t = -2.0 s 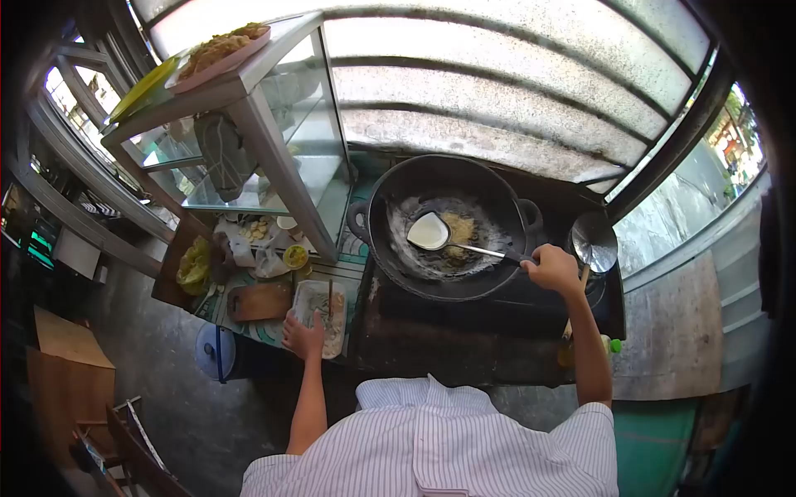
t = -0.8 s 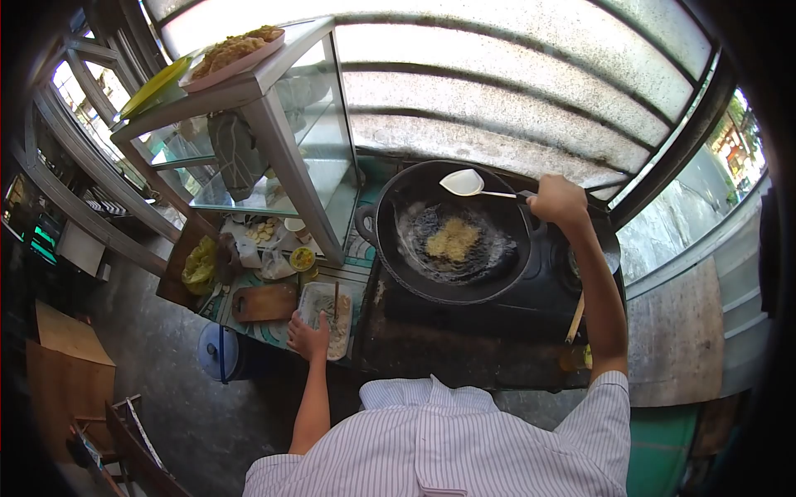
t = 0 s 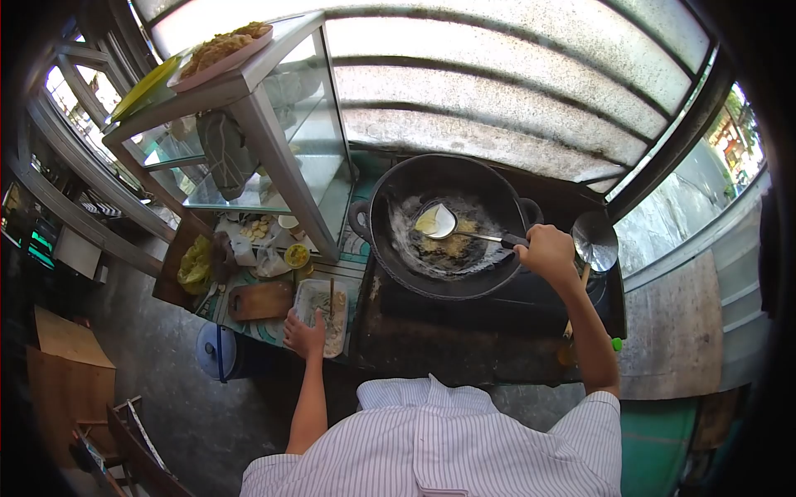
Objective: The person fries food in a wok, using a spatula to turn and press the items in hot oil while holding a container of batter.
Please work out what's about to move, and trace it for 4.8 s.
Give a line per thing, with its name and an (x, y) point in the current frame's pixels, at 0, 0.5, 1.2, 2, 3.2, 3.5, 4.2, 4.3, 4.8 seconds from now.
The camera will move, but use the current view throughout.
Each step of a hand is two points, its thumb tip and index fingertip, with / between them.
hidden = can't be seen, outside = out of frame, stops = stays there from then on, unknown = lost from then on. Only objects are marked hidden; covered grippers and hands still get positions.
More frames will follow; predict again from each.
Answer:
metal spatula with black handle: (470, 235) (445, 207) (467, 232) (469, 213) (517, 245) (489, 244) (476, 226) (472, 213) (469, 198)
right hand: (518, 249)/(532, 244) (494, 222)/(508, 220) (515, 250)/(528, 247) (518, 236)/(531, 235) (563, 283)/(576, 282) (534, 276)/(545, 272) (520, 255)/(536, 254) (518, 240)/(534, 239) (517, 222)/(533, 225)

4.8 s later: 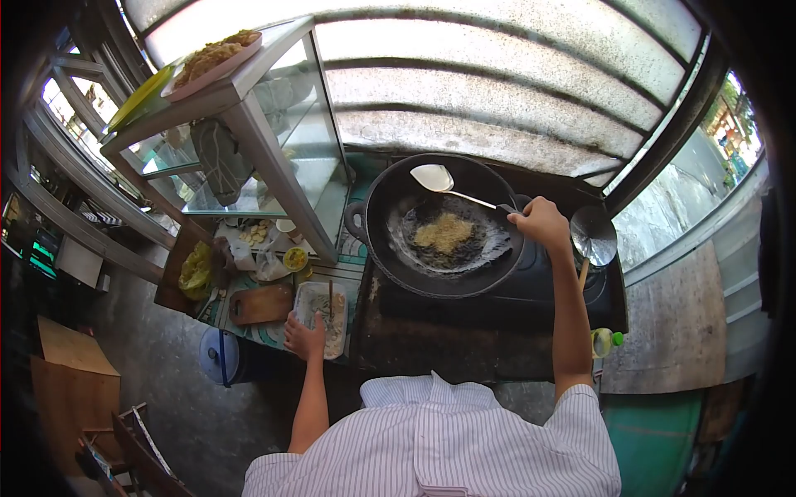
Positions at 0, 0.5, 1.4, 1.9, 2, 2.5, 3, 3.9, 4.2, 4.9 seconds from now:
metal spatula with black handle: (463, 196) (514, 230) (481, 237) (475, 232) (471, 227) (462, 184) (478, 210) (497, 265) (507, 269) (481, 252)
right hand: (511, 218)/(528, 221) (563, 266)/(571, 279) (523, 263)/(538, 264) (519, 254)/(535, 256) (518, 247)/(534, 248) (513, 189)/(522, 181) (528, 229)/(542, 223) (549, 288)/(563, 281) (561, 283)/(577, 275) (516, 286)/(529, 289)

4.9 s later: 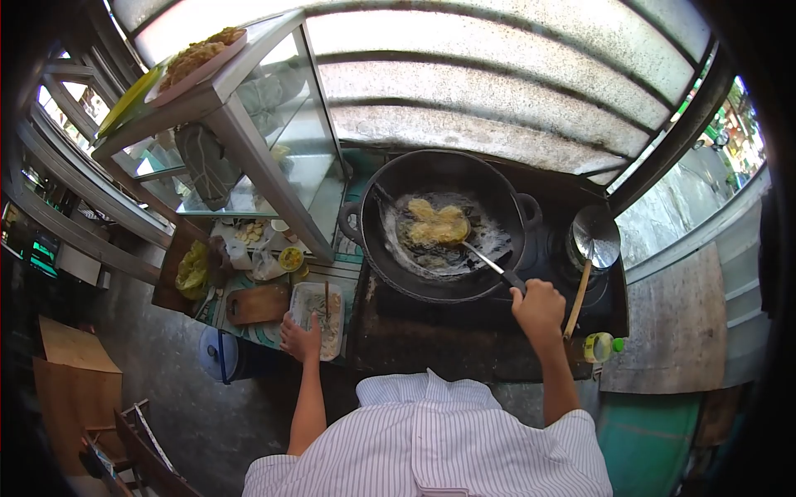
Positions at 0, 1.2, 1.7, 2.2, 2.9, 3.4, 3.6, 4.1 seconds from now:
metal spatula with black handle: (480, 256) (498, 259) (513, 251) (519, 249) (505, 257) (499, 282) (489, 280) (462, 264)
right hand: (516, 292)/(529, 295) (547, 301)/(558, 309) (558, 299)/(560, 318) (563, 296)/(564, 316) (561, 301)/(573, 302) (557, 294)/(575, 282) (548, 292)/(565, 283) (508, 293)/(522, 297)

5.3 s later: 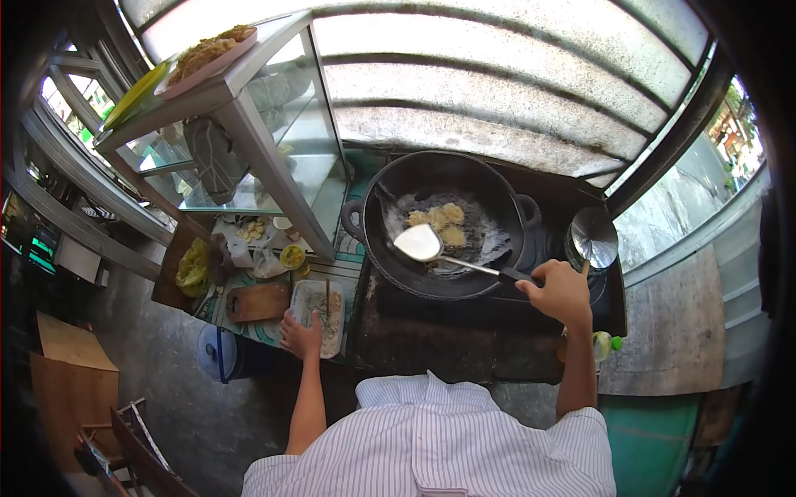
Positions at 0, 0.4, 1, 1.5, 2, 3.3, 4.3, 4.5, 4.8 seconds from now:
metal spatula with black handle: (460, 262) (466, 265) (475, 255) (485, 248) (484, 237) (456, 259) (464, 233) (464, 228) (486, 213)
right hand: (521, 285)/(536, 280) (523, 287)/(537, 284) (527, 280)/(543, 276) (528, 266)/(545, 264) (519, 267)/(532, 268) (511, 280)/(526, 283) (508, 265)/(524, 271) (507, 260)/(523, 262) (530, 258)/(543, 258)

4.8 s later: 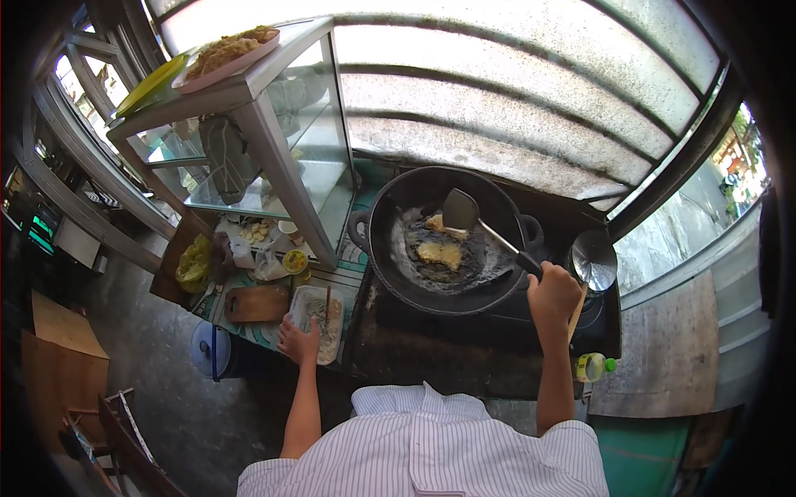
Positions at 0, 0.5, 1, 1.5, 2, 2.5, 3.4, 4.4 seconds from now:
metal spatula with black handle: (490, 231) (478, 228) (469, 267) (484, 255) (479, 263) stops
right hand: (532, 278)/(544, 279) (529, 280)/(530, 267) (516, 322)/(523, 308) (512, 316)/(524, 303) (515, 319)/(528, 307) (439, 358)/(443, 366) (426, 330)/(422, 347) (432, 329)/(429, 338)

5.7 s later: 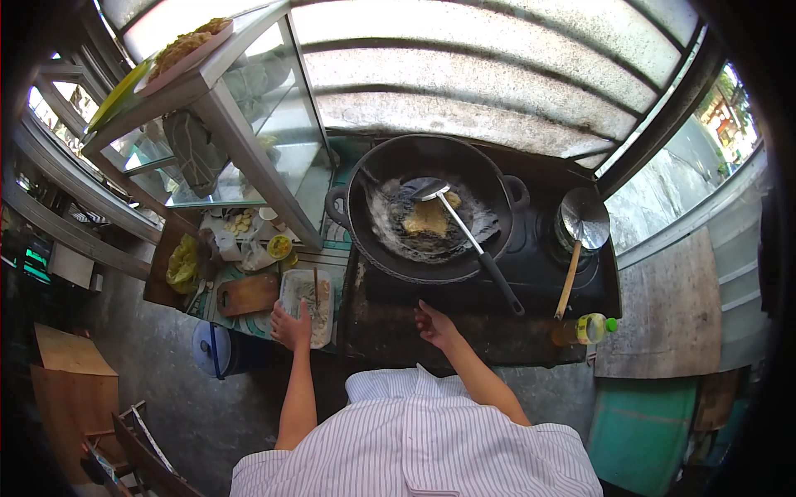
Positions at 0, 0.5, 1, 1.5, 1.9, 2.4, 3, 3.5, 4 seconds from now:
metal spatula with black handle: (466, 232) (466, 232) (466, 232) (455, 230) (450, 249) (485, 265) (461, 240) (464, 219) (457, 238)
batch of golden fritters: (428, 216) (428, 216) (428, 216) (428, 216) (428, 229) (429, 218) (422, 197) (425, 203) (429, 224)
right hand: (420, 302)/(417, 313) (425, 333)/(432, 331) (495, 296)/(516, 270) (479, 297)/(483, 262) (481, 319)/(483, 284) (543, 331)/(537, 294) (504, 307)/(502, 274) (486, 284)/(490, 255) (492, 311)/(492, 278)

